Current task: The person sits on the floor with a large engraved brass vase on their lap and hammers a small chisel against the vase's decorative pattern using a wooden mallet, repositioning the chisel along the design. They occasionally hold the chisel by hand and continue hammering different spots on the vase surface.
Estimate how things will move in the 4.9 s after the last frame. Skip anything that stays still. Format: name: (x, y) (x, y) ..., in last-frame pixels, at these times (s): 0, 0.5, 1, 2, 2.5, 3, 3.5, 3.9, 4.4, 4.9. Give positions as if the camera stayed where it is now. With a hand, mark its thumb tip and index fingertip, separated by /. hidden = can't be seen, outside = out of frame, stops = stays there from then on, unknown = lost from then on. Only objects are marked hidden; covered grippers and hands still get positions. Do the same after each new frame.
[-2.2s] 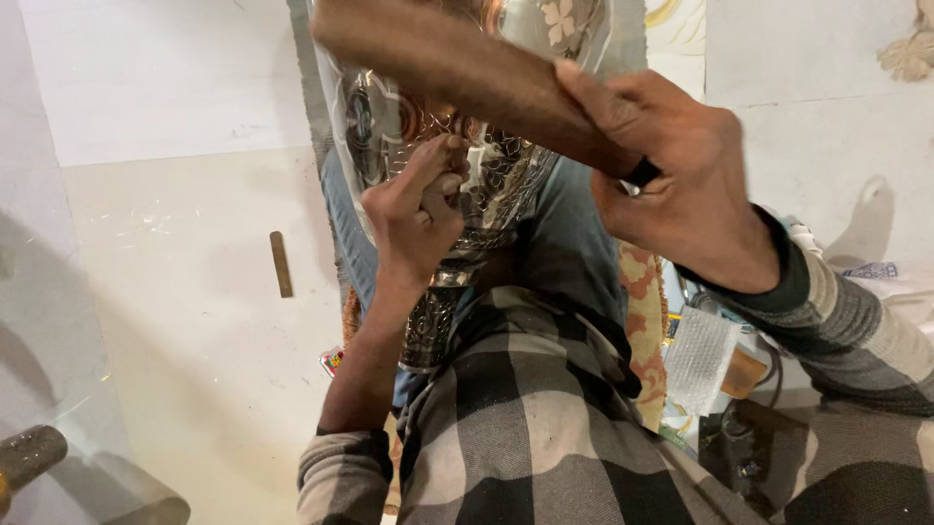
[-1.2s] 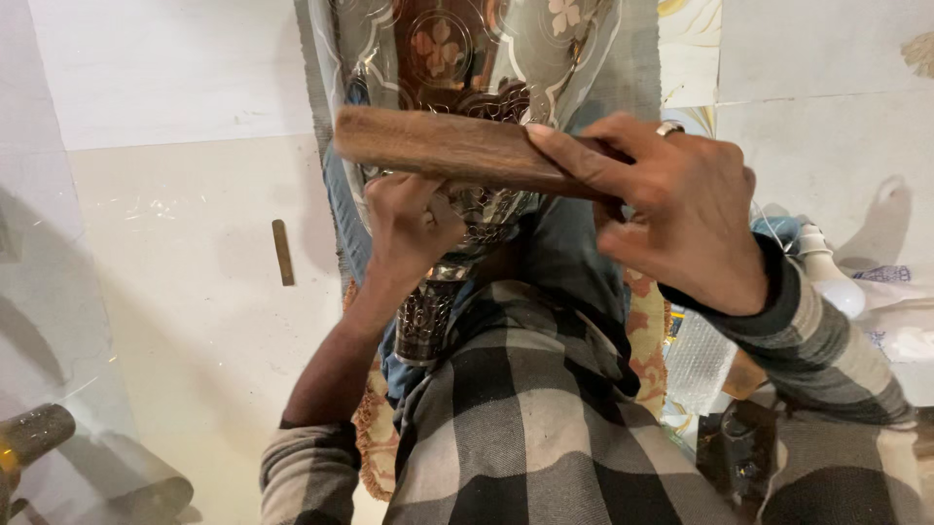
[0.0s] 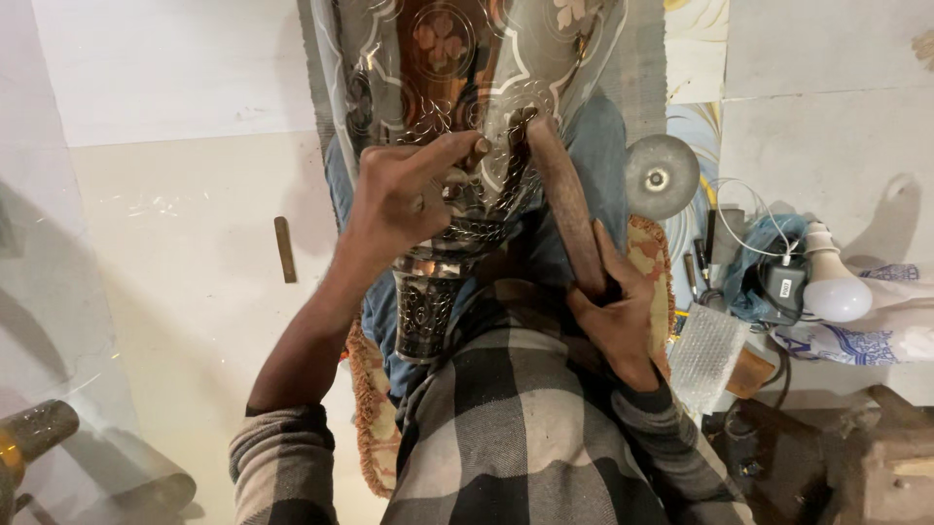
wooden mallet stick: (568, 207) (524, 141) (420, 116) (610, 191) (553, 154) (488, 140) (579, 231) (570, 170) (458, 140) (494, 137)
small metal chisel: (477, 152) (459, 162) (440, 171) (489, 168) (479, 161) (402, 166) (474, 159) (479, 163) (462, 163) (445, 164)
left hand: (431, 193)/(472, 139) (444, 197)/(458, 148) (423, 208)/(419, 161) (436, 194)/(493, 153) (444, 197)/(483, 152) (418, 174)/(397, 145) (430, 187)/(466, 138) (426, 195)/(471, 146) (427, 203)/(437, 170) (421, 179)/(430, 148)
right hand: (575, 288)/(597, 225) (636, 203)/(581, 123) (561, 157)/(467, 76) (613, 278)/(644, 206) (624, 235)/(616, 152) (596, 212)/(564, 130) (562, 300)/(581, 254) (627, 257)/(634, 179) (595, 190)/(515, 113) (591, 209)/(557, 119)

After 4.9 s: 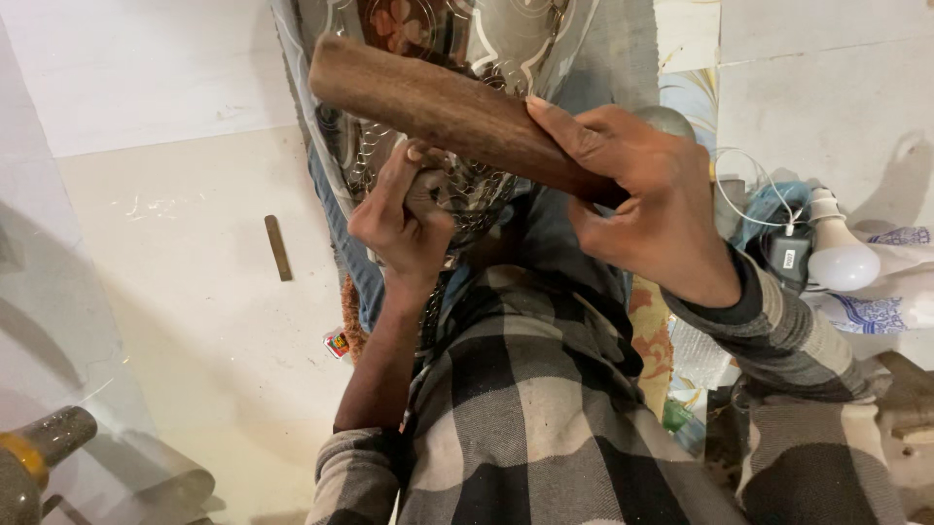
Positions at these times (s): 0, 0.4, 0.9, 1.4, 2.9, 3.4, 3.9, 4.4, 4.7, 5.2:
wooden mallet stick: (474, 122) (446, 113) (496, 112) (591, 190) (474, 187) (474, 129) (452, 138) (474, 132) (511, 162) (573, 207)
small metal chisel: (429, 153) (426, 156) (447, 146) (482, 172) hidden (426, 157) hidden hidden hidden (413, 180)
left hand: (406, 170)/(412, 137) (410, 173)/(425, 147) (410, 174)/(447, 125) (427, 180)/(482, 158) (409, 214)/(414, 200) (408, 168)/(413, 140) (410, 184)/(418, 159) (417, 194)/(433, 151) (426, 204)/(452, 166) (421, 182)/(406, 164)
right hand: (581, 191)/(537, 99) (584, 153)/(525, 98) (595, 196)/(572, 104) (584, 273)/(623, 212) (593, 206)/(521, 162) (576, 205)/(546, 114) (556, 175)/(484, 121) (572, 199)/(548, 95) (593, 235)/(579, 164) (571, 278)/(598, 216)

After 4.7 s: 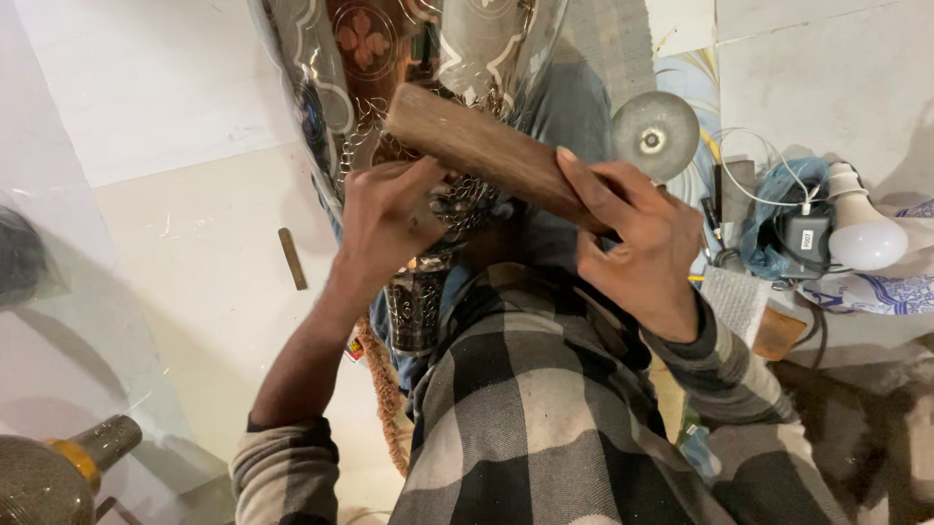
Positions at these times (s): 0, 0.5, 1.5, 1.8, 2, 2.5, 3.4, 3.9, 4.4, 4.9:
wooden mallet stick: (504, 160) (576, 201) (448, 204) (475, 207) (484, 209) (546, 131) (520, 74) (575, 135) (567, 210) (546, 177)
small metal chisel: hidden (409, 185) hidden hidden hidden (373, 175) (439, 155) (473, 160) (463, 152) (464, 153)
left hand: (426, 208)/(447, 168) (417, 187)/(401, 170) (459, 214)/(440, 198) (481, 215)/(454, 191) (494, 209)/(456, 183) (398, 180)/(368, 159) (430, 210)/(430, 147) (425, 197)/(463, 148) (414, 189)/(461, 135) (425, 180)/(471, 148)
right hand: (592, 227)/(569, 157) (579, 272)/(601, 208) (503, 196)/(432, 183) (499, 215)/(427, 210) (502, 215)/(444, 209) (559, 220)/(576, 146) (599, 161)/(595, 40) (605, 223)/(629, 144) (572, 279)/(592, 216) (592, 233)/(598, 178)

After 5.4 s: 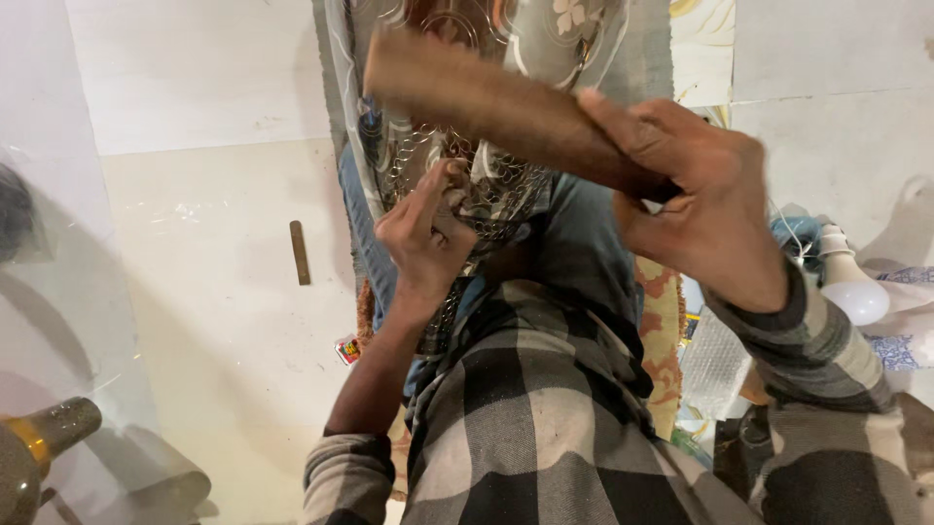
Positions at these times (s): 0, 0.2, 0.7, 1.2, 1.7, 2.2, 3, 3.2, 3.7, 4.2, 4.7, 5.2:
wooden mallet stick: (525, 118) (565, 104) (617, 224) (619, 207) (606, 92) (578, 118) (681, 204) (700, 155) (641, 216) (479, 89) (412, 59) (532, 90)
small metal chisel: (457, 171) (389, 197) (343, 237) (479, 108) (490, 96) (517, 115) (540, 138) (536, 127) (427, 144) (458, 147) (464, 129) (479, 125)
left hand: (440, 210)/(440, 157) (399, 192)/(385, 181) (362, 241)/(348, 231) (468, 127)/(479, 96) (454, 130)/(486, 78) (485, 139)/(525, 115) (511, 124)/(569, 126) (486, 134)/(545, 113) (439, 161)/(425, 121) (444, 169)/(434, 124) (444, 160)/(453, 122) (447, 158)/(470, 109)
right hand: (642, 200)/(600, 106) (618, 187)/(626, 107) (592, 274)/(623, 230) (585, 274)/(602, 231) (609, 193)/(652, 102) (633, 209)/(632, 125) (618, 254)/(646, 234) (644, 256)/(678, 183) (597, 288)/(607, 261) (593, 166)/(551, 63) (568, 114)/(455, 37) (627, 174)/(591, 77)

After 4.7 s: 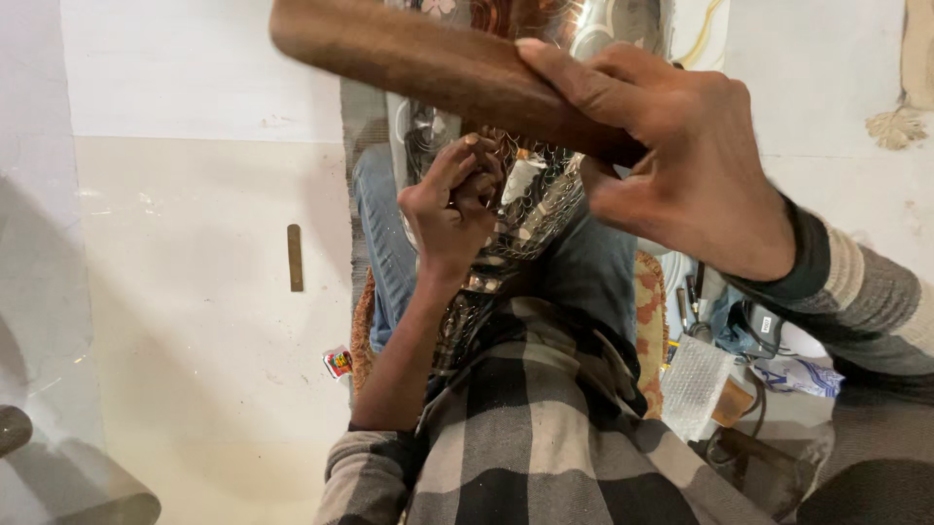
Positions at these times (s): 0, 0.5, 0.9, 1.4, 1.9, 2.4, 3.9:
wooden mallet stick: (470, 82) (568, 122) (581, 136) (552, 182) (599, 215) (655, 253) (503, 89)
small metal chisel: (486, 150) (501, 148) (509, 160) (514, 163) (518, 166) (531, 187) (464, 149)
left hand: (462, 178)/(478, 142) (465, 176)/(497, 132) (453, 184)/(507, 146) (471, 197)/(507, 172) (468, 167)/(528, 152) (479, 175)/(549, 175) (445, 178)/(449, 138)
right hand: (606, 149)/(521, 67) (644, 208)/(630, 118) (623, 228)/(629, 149) (618, 243)/(626, 162) (581, 294)/(606, 239) (603, 294)/(642, 257) (620, 165)/(555, 63)

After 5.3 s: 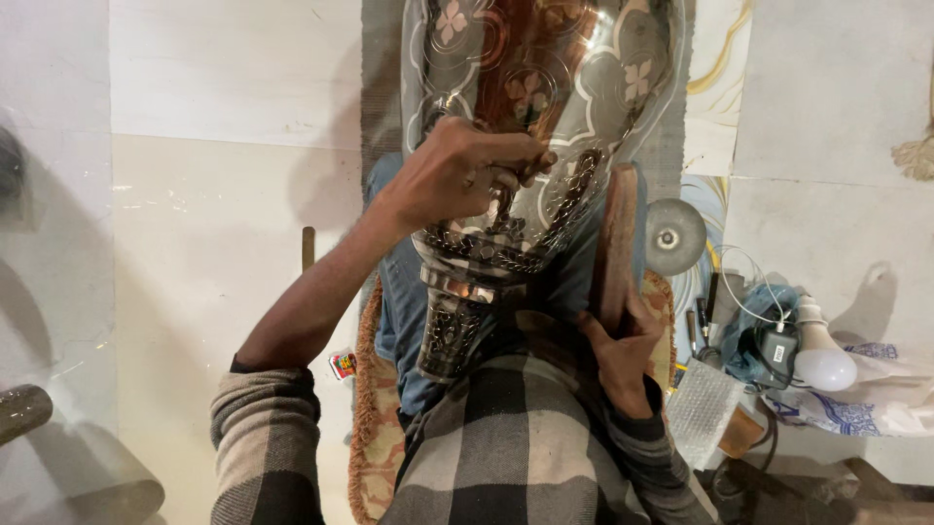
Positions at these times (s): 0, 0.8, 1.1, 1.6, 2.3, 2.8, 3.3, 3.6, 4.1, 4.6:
wooden mallet stick: (617, 255) (714, 206) (599, 170) (561, 95) (551, 132) (531, 128) (536, 120) (528, 106) (632, 253) (612, 145)
small metal chisel: (536, 166) (543, 181) (517, 161) (502, 149) (477, 160) (463, 160) (466, 170) (492, 153) (537, 191) (521, 161)
left hand: (502, 166)/(546, 157) (487, 174)/(550, 170) (484, 189)/(521, 145) (467, 171)/(494, 139) (459, 173)/(480, 146) (452, 178)/(448, 138) (450, 180)/(458, 152) (470, 161)/(494, 136) (497, 173)/(552, 182) (485, 173)/(524, 154)
right hand: (581, 313)/(602, 285) (646, 281)/(672, 228) (658, 244)/(671, 159) (641, 203)/(590, 114) (620, 183)/(561, 80) (624, 186)/(550, 96) (595, 153)/(494, 79) (604, 153)/(552, 57) (622, 313)/(658, 267) (680, 221)/(679, 136)

